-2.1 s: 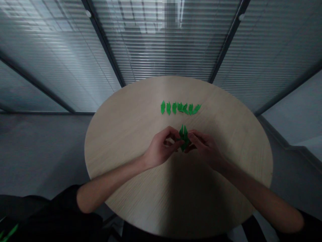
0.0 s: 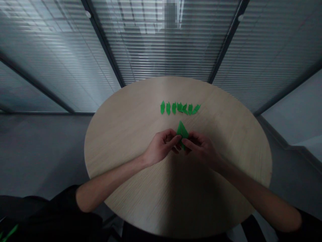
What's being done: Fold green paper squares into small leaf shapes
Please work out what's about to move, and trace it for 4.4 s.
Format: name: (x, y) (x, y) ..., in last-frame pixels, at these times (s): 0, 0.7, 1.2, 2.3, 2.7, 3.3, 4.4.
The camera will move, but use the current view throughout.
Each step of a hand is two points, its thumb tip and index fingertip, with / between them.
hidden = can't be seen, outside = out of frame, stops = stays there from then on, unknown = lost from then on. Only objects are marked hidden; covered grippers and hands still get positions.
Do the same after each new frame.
folded green paper: (182, 134) (177, 136) (176, 137) (176, 146) (176, 149) (176, 149) (173, 150)
left hand: (184, 137)/(179, 142) (183, 134)/(177, 141) (182, 132)/(177, 139) (172, 143)/(170, 143) (170, 150)/(169, 148) (167, 157)/(177, 153) (161, 160)/(169, 153)
right hand: (181, 140)/(182, 142) (177, 149)/(179, 153) (177, 147)/(182, 156) (184, 145)/(188, 151) (183, 148)/(188, 152) (184, 152)/(175, 152) (189, 158)/(175, 153)

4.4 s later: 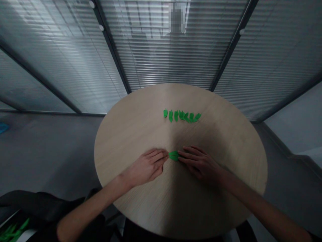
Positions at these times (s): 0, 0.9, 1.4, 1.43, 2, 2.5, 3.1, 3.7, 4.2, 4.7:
left hand: (163, 165)/(170, 159) (178, 165)/(178, 159) (176, 162)/(176, 161) (176, 162)/(176, 160) (175, 159)/(176, 161) (175, 162)/(176, 160) (173, 158)/(172, 159) stops
right hand: (189, 164)/(176, 159) (188, 163)/(176, 159) (180, 161)/(176, 158) (180, 161)/(176, 159) (181, 158)/(178, 160) (180, 159)/(178, 160) (179, 158)/(180, 159) stops

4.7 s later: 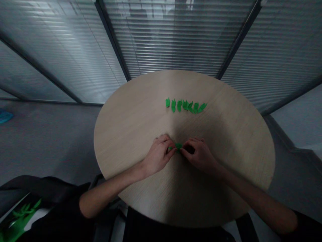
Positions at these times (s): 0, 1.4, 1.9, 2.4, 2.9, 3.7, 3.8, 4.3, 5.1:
left hand: (176, 148)/(174, 152) (176, 148)/(174, 151) (174, 149)/(174, 150) (174, 149)/(173, 150) (176, 146)/(175, 146) (176, 147)/(176, 144) (176, 147)/(176, 144) (176, 148)/(176, 145) (177, 154)/(179, 150)
right hand: (181, 149)/(183, 151) (181, 149)/(183, 151) (181, 149)/(184, 151) (181, 149)/(184, 151) (180, 148)/(185, 149) (181, 149)/(184, 148) (182, 149)/(184, 148) (185, 150)/(187, 149) (182, 150)/(177, 146)

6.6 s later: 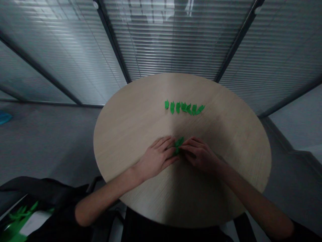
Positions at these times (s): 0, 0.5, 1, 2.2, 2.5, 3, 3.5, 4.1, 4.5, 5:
left hand: (178, 159)/(177, 150) (173, 152)/(176, 149) (176, 154)/(177, 154) (173, 150)/(174, 151) (172, 150)/(173, 151) (173, 150)/(172, 151) (172, 150)/(172, 151) (172, 150)/(173, 152) (171, 158)/(176, 151) (170, 159)/(176, 152)
right hand: (184, 152)/(177, 150) (181, 152)/(178, 148) (181, 153)/(176, 151) (180, 150)/(179, 151) (180, 150)/(180, 152) (179, 150)/(181, 152) (179, 149)/(181, 151) (179, 149)/(181, 151) (178, 149)/(181, 150) (182, 150)/(181, 149)

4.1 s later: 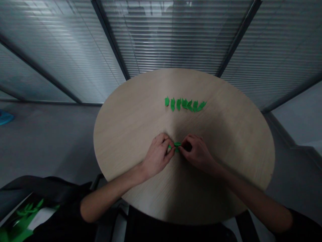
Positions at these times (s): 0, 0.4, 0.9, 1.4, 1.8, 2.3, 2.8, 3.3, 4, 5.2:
left hand: (173, 148)/(174, 149) (172, 156)/(177, 149) (171, 157)/(177, 150) (171, 157)/(177, 150) (169, 154)/(174, 148) (171, 154)/(173, 150) (168, 149)/(170, 148) (174, 156)/(180, 149) stops
right hand: (180, 147)/(183, 148) (179, 147)/(182, 147) (183, 147)/(182, 146) (181, 147)/(181, 146) (183, 144)/(181, 146) (186, 143)/(181, 145) (186, 144)/(182, 146) (186, 146)/(182, 146) (186, 151)/(179, 152) (188, 158)/(180, 153)

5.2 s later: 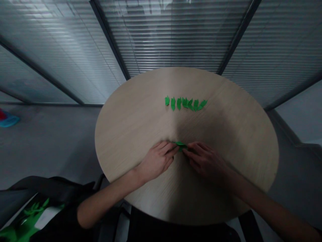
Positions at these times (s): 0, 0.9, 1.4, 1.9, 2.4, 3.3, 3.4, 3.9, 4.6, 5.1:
left hand: (174, 156)/(180, 148) (177, 148)/(176, 146) (178, 149)/(177, 148) (176, 159)/(178, 153) (177, 156)/(176, 153) (175, 152)/(175, 154) (175, 151)/(175, 153) (174, 150)/(174, 153) stops
right hand: (189, 157)/(181, 153) (184, 149)/(182, 141) (185, 148)/(181, 149) (185, 154)/(178, 151) (182, 153)/(178, 153) (181, 150)/(178, 152) (181, 149)/(180, 151) stops

